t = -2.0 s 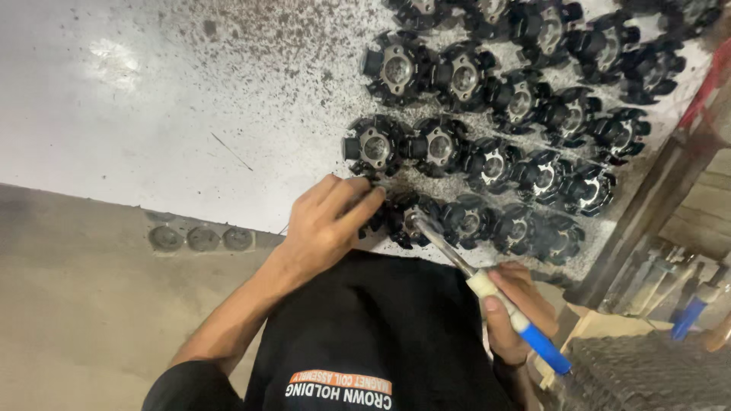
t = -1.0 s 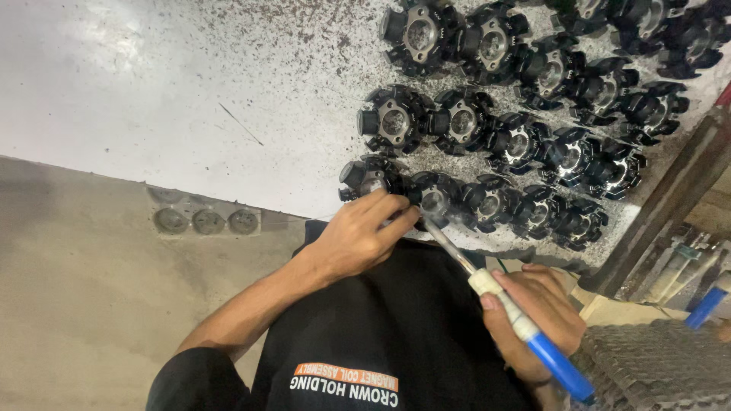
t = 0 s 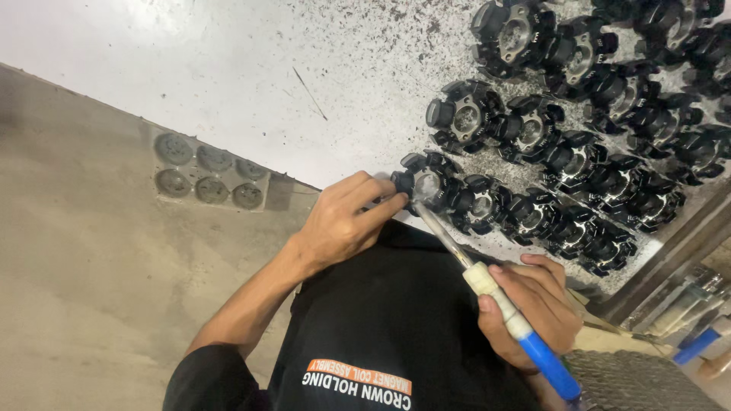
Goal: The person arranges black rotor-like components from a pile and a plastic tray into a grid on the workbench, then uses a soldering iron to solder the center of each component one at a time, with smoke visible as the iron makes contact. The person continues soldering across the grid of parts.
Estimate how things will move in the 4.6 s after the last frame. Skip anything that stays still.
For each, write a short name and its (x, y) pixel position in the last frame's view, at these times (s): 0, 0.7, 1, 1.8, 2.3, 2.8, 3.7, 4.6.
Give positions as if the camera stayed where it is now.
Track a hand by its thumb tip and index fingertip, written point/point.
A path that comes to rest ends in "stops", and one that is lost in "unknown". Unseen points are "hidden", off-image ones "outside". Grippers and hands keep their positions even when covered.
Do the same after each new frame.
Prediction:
blue-handled soldering iron: (497, 299) (554, 249) (544, 241) (539, 240) (588, 232) (598, 175) (626, 131) (695, 64)
thin solder wire: hidden hidden (324, 176) (326, 177) (327, 146) (328, 114) (334, 127) (324, 63)
left hand: (385, 214)/(401, 197) (394, 172)/(411, 151) (419, 143)/(436, 120) (427, 161)/(444, 132) (407, 159)/(423, 131) (476, 50)/(485, 27) (479, 56)/(483, 49) outside
right hand: (484, 294)/(496, 271) (555, 260)/(577, 239) (534, 242)/(549, 213) (522, 236)/(540, 202) (587, 237)/(603, 202) (595, 179)/(614, 143) (614, 120)/(637, 89) (703, 69)/outside

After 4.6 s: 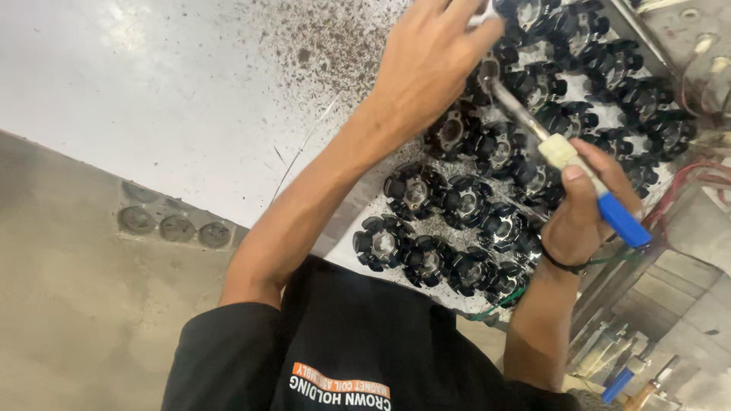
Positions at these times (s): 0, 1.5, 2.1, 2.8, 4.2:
blue-handled soldering iron: (574, 169) (612, 109) (611, 94) (619, 82) outside
thin solder wire: (302, 151) hidden (298, 176) (300, 175) hidden
right hand: (579, 174)/(596, 152) (613, 112)/(627, 91) (607, 90)/(616, 68) (617, 77)/(622, 63) outside

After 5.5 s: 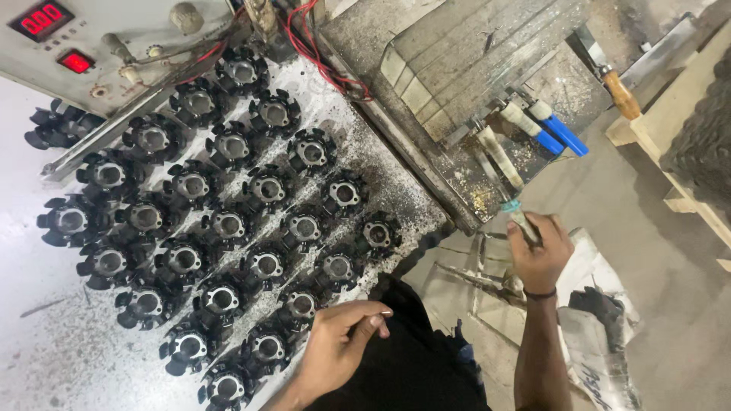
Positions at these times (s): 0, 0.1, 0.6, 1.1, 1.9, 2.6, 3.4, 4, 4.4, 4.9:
cream-handled soldering iron: (493, 148) (493, 148) (522, 220) (261, 293) (280, 378) (290, 367) (285, 365) (270, 319) (249, 334) (248, 335)
soldering iron with teal collar: (522, 224) (510, 203) (476, 179) (476, 179) hidden hidden hidden hidden hidden hidden
left hand: (376, 316)/(384, 311) (379, 322)/(388, 315) (376, 313)/(386, 304) (325, 297)/(330, 288) outside/(231, 400) outside/(237, 396) outside/(236, 398) outside (209, 367)/(195, 357) (213, 377)/(200, 354)
right hand: (508, 224)/(520, 216) (498, 202)/(510, 193) (521, 237)/(537, 230) (364, 327)/(356, 311) (327, 361)/(313, 345) (334, 346)/(321, 338) (335, 345)/(317, 337) (317, 293)/(303, 286) (298, 313)/(284, 303) (298, 311)/(285, 303)

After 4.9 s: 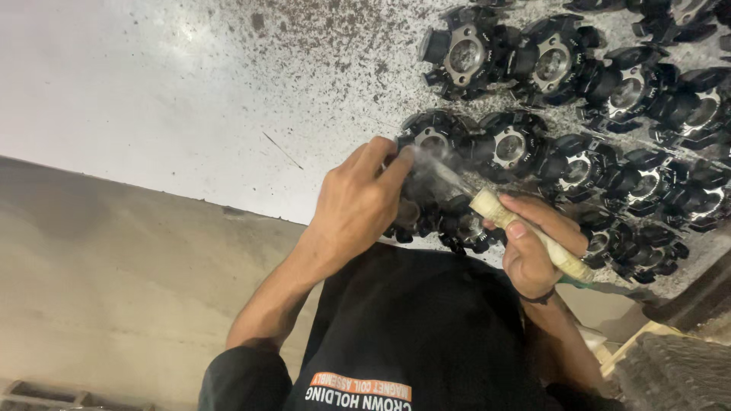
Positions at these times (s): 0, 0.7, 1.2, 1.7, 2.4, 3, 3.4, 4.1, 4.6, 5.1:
cream-handled soldering iron: (495, 210) (496, 208) (502, 207) (535, 124) (531, 115) (534, 116) (533, 116) (577, 9) outside outside
left hand: (390, 179)/(408, 150) (394, 169)/(406, 151) (398, 166)/(406, 150) (402, 68)/(443, 33) (413, 80)/(426, 65) (416, 85)/(423, 64) (421, 78)/(428, 58) outside outside outside
right hand: (520, 226)/(510, 200) (527, 227)/(524, 201) (545, 223)/(531, 199) (559, 142)/(550, 119) (560, 129)/(546, 106) (570, 130)/(558, 110) (566, 129)/(549, 113) (607, 18)/outside (618, 5)/outside (620, 1)/outside

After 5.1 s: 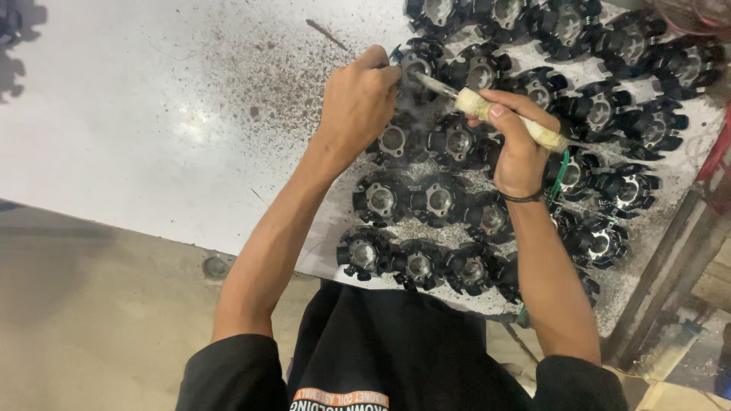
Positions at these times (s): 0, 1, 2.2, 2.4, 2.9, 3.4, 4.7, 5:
cream-handled soldering iron: (476, 105) (498, 39) (492, 42) (499, 38) (523, 28) (555, 45) (553, 48) (604, 38)
thin solder wire: hidden (294, 251) (296, 247) (298, 244) (297, 239) (321, 219) hidden hidden
left hand: (392, 82)/(395, 78) outside outside (414, 3)/(412, 6) outside outside (475, 2)/outside (469, 10)/(472, 8)
right hand: (498, 110)/(486, 95) (517, 39)/(506, 25) (516, 42)/(507, 28) (518, 40)/(507, 26) (558, 32)/(548, 13) (576, 50)/(568, 36) (571, 52)/(563, 39) (620, 52)/(611, 31)

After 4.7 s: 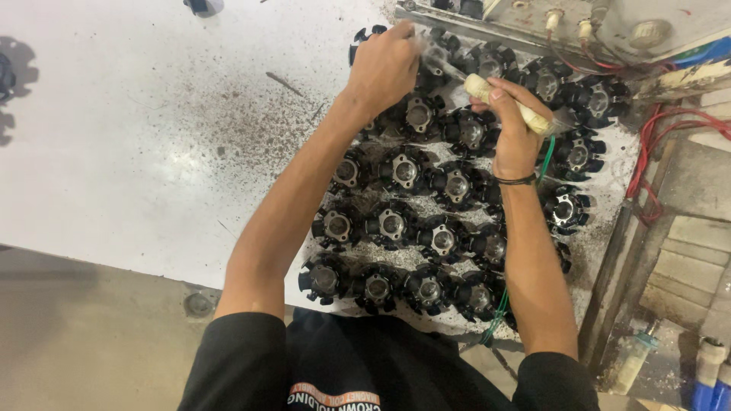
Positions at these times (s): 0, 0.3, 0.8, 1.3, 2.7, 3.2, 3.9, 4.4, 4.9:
cream-handled soldering iron: (483, 90) (519, 81) (470, 150) (471, 146) (457, 208) (458, 207) (458, 206) (458, 204) (447, 268)
left hand: (415, 55)/(420, 49) (410, 62)/(412, 60) (395, 120)/(401, 114) (397, 120)/(404, 116) (385, 176)/(391, 168) (384, 180)/(390, 173) (385, 177)/(389, 174) (389, 172)/(393, 162) (371, 240)/(378, 225)
right hand: (498, 93)/(491, 82) (533, 92)/(525, 76) (485, 155)/(478, 140) (488, 151)/(479, 136) (472, 215)/(467, 199) (473, 213)/(467, 197) (476, 213)/(469, 198) (480, 214)/(474, 197) (463, 280)/(460, 265)

